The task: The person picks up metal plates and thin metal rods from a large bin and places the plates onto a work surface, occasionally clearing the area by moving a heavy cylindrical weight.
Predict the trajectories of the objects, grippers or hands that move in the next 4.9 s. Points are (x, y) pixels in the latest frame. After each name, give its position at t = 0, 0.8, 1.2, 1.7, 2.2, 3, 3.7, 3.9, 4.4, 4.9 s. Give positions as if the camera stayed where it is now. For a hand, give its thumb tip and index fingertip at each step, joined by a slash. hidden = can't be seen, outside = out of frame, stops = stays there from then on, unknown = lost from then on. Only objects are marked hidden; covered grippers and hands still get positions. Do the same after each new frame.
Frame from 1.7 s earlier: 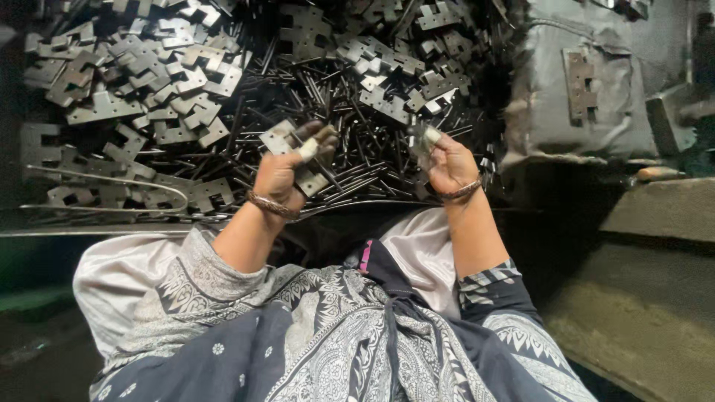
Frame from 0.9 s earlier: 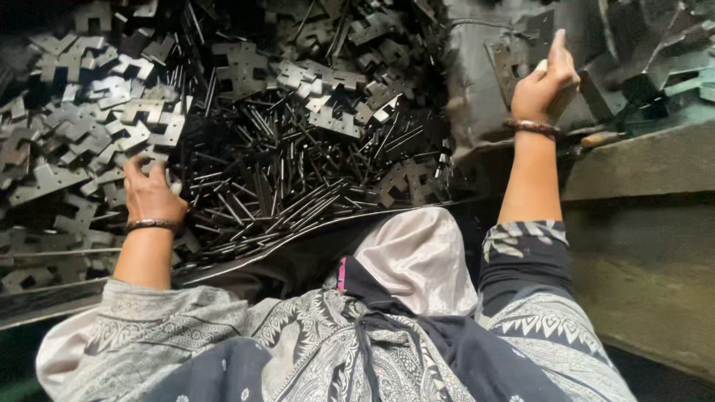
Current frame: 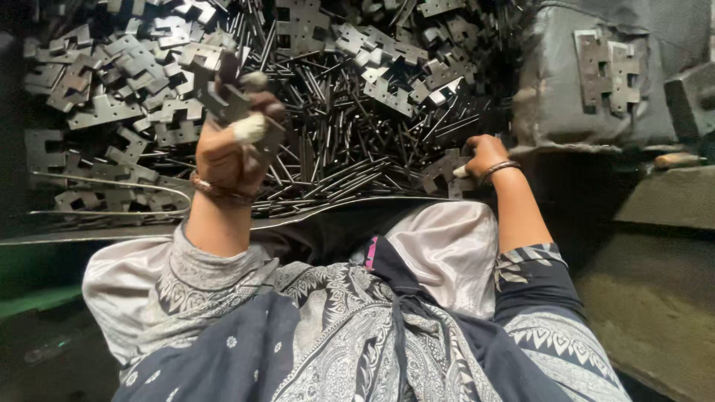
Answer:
notched steel hinge plate: (232, 108) (325, 105) (277, 103) (272, 174) (326, 179) (487, 118) (671, 61) (661, 27) stops
notched steel hinge plate: (447, 172) (395, 169) (349, 168) (354, 157) (365, 136) (490, 128) (678, 65) (670, 26) stops
left hand: (245, 123)/(240, 63) (311, 118)/(319, 104) (282, 86)/(282, 76) (291, 154)/(292, 136) (338, 162)/(349, 143) (325, 189)/(315, 148) (228, 149)/(216, 126) (207, 118)/(189, 101) (240, 118)/(216, 99) (259, 125)/(242, 108)
right hand: (459, 173)/(467, 149) (416, 177)/(405, 168) (386, 173)/(380, 155) (374, 154)/(366, 146) (392, 147)/(391, 137) (491, 143)/(500, 118) (670, 78)/(690, 53) (537, 140)/(543, 120) (427, 138)/(432, 124) (443, 126)/(445, 111)

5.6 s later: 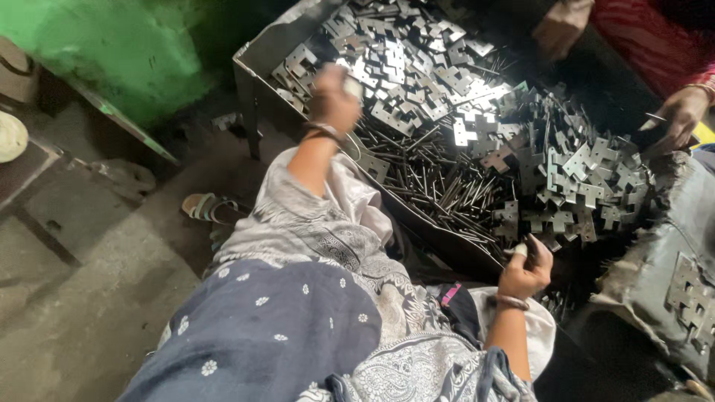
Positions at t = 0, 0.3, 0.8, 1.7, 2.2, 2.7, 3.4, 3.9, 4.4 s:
U-shaped metal tongs: (317, 108) (311, 101) (313, 109) (512, 216) (649, 224) (646, 146) (620, 210) (594, 303) (658, 221)
left hand: (345, 96)/(340, 80) (368, 153)/(363, 149) (363, 130)/(361, 130) (440, 275)/(447, 248) (472, 239)/(482, 224) (459, 220)/(466, 197) (452, 214)/(457, 196) (454, 219)/(463, 195) (452, 226)/(464, 201)
right hand: (525, 247)/(531, 238) (507, 242)/(513, 232) (499, 241)/(502, 232) (496, 243)/(489, 208) (587, 237)/(594, 218) (616, 174)/(649, 160) (607, 267)/(634, 240) (583, 355)/(619, 331) (622, 264)/(681, 245)

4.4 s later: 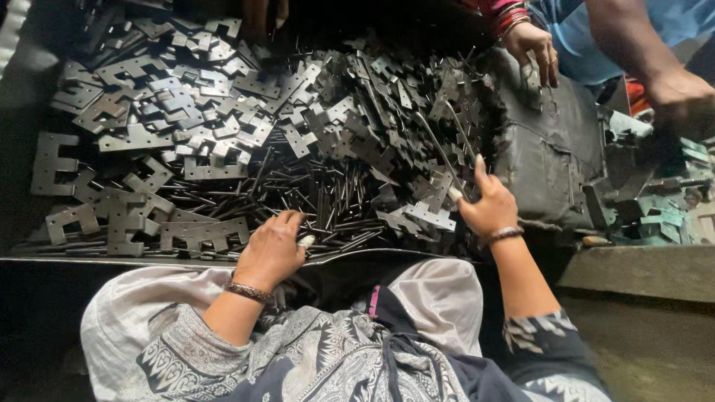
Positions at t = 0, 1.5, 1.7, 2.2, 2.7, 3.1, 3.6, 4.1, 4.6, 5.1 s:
U-shaped metal tongs: (449, 151) (460, 222) (464, 220) (394, 124) (340, 88) (424, 177) (458, 209) (324, 99) (397, 160) (443, 191)
left hand: (301, 244)/(300, 214) (296, 238)/(297, 219) (299, 243)/(297, 228) (298, 240)/(298, 225) (304, 237)/(300, 223) (295, 228)/(298, 216) (298, 231)/(298, 219) (292, 233)/(294, 222) (293, 230)/(295, 217) (278, 213)/(274, 193)
right hand: (450, 193)/(479, 155) (482, 266)/(493, 226) (488, 266)/(498, 222) (412, 168)/(429, 119) (373, 124)/(368, 82) (464, 211)/(452, 167) (480, 252)/(481, 210) (348, 131)/(355, 88) (439, 195)/(426, 151) (444, 231)/(439, 202)

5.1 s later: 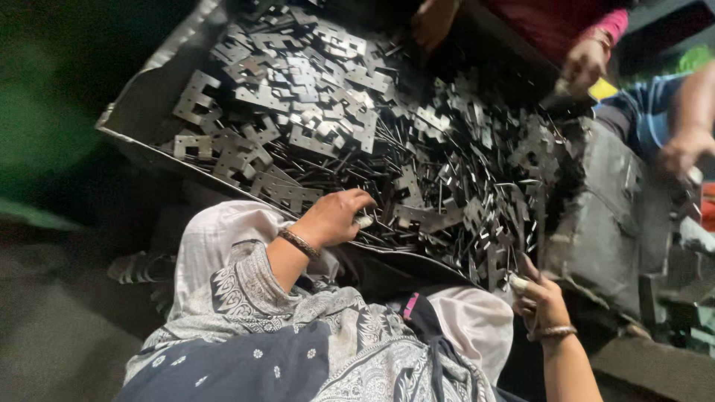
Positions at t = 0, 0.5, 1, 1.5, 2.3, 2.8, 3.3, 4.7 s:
U-shaped metal tongs: (516, 246) (345, 89) (324, 81) (332, 191) (284, 78) (345, 162) (337, 131) (239, 126)
left hand: (365, 217)/(367, 198) (231, 138)/(227, 116) (250, 130)/(238, 111) (244, 118)/(218, 89) (237, 119)/(217, 87) (238, 111)/(216, 86) (232, 104)/(212, 85) (327, 181)/(323, 149)
right hand: (507, 284)/(508, 255) (359, 132)/(377, 103) (328, 119)/(350, 92) (369, 228)/(366, 180) (291, 123)/(295, 85) (383, 204)/(376, 157) (350, 169)/(364, 121) (484, 210)/(492, 201)

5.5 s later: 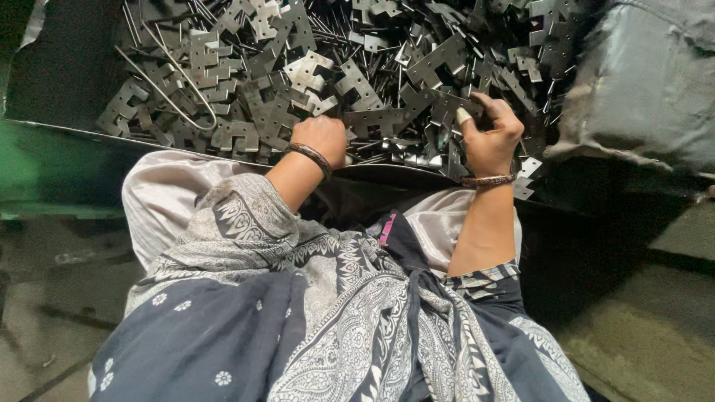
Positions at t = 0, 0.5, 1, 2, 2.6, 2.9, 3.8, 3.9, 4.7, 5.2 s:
notched steel hinge plate: (285, 86) (262, 91) (352, 106) outside outside outside hidden hidden hidden hidden
notched steel hinge plate: (456, 108) (489, 93) (342, 131) outside outside outside hidden hidden hidden hidden
notched steel hinge plate: hidden hidden hidden (313, 43) outside (352, 17) (146, 27) (212, 54) (364, 100) (696, 36)
notched steel hinge plate: hidden hidden hidden hidden (513, 67) (521, 65) (401, 42) (413, 54) (376, 106) (704, 35)
left hand: (345, 151)/(332, 136) (300, 94)/(298, 89) (377, 97)/(388, 104) (327, 89)/(327, 74) (343, 35)/outside (367, 26)/(371, 12) (218, 68)/outside (265, 77)/(262, 38) (382, 116)/(380, 96) (323, 110)/(317, 103)
right hand: (463, 112)/(473, 94) (489, 106)/(506, 90) (384, 140)/(384, 106) (456, 59)/(427, 20) (502, 89)/(511, 84) (505, 77)/(516, 65) (419, 65)/(417, 52) (424, 81)/(424, 44) (396, 121)/(397, 85) (692, 74)/outside

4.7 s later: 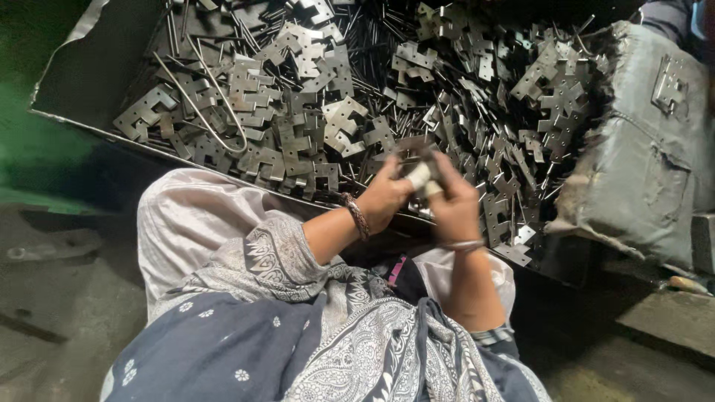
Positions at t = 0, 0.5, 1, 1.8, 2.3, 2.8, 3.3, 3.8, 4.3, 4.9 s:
notched steel hinge plate: (409, 160) (671, 164) (656, 178) (656, 178) (656, 178) (656, 178) (656, 178) (656, 178) (656, 178) hidden
notched steel hinge plate: (423, 168) (677, 165) (662, 180) (662, 180) (662, 180) (662, 180) (662, 180) (662, 180) (662, 180) hidden
notched steel hinge plate: (344, 115) (352, 113) (332, 94) (370, 117) (401, 149) outside (683, 190) (683, 190) (683, 190) hidden
notched steel hinge plate: hidden hidden hidden (507, 144) (415, 150) outside (690, 193) (690, 193) (690, 193) hidden
notched steel hinge plate: hidden hidden hidden hidden (344, 122) (344, 122) (366, 114) (363, 145) (364, 153) (396, 125)
notched steel hinge plate: hidden hidden hidden hidden hidden hidden hidden (437, 164) (494, 176) (500, 190)
left hand: (413, 174)/(413, 158) (357, 158)/(353, 151) (343, 111)/(342, 106) (367, 132)/(372, 122) (405, 159)/(409, 151) (326, 146)/(328, 144) (373, 150)/(368, 135) (353, 158)/(353, 142) (353, 156)/(355, 157) (385, 131)/(389, 123)
right hand: (428, 182)/(435, 153) (666, 192)/(702, 163) (395, 151)/(378, 111) (503, 165)/(515, 153) (414, 183)/(422, 155) (685, 202)/outside (456, 169)/(471, 135) (448, 179)/(445, 152) (508, 177)/(511, 174) (507, 197)/(520, 182)

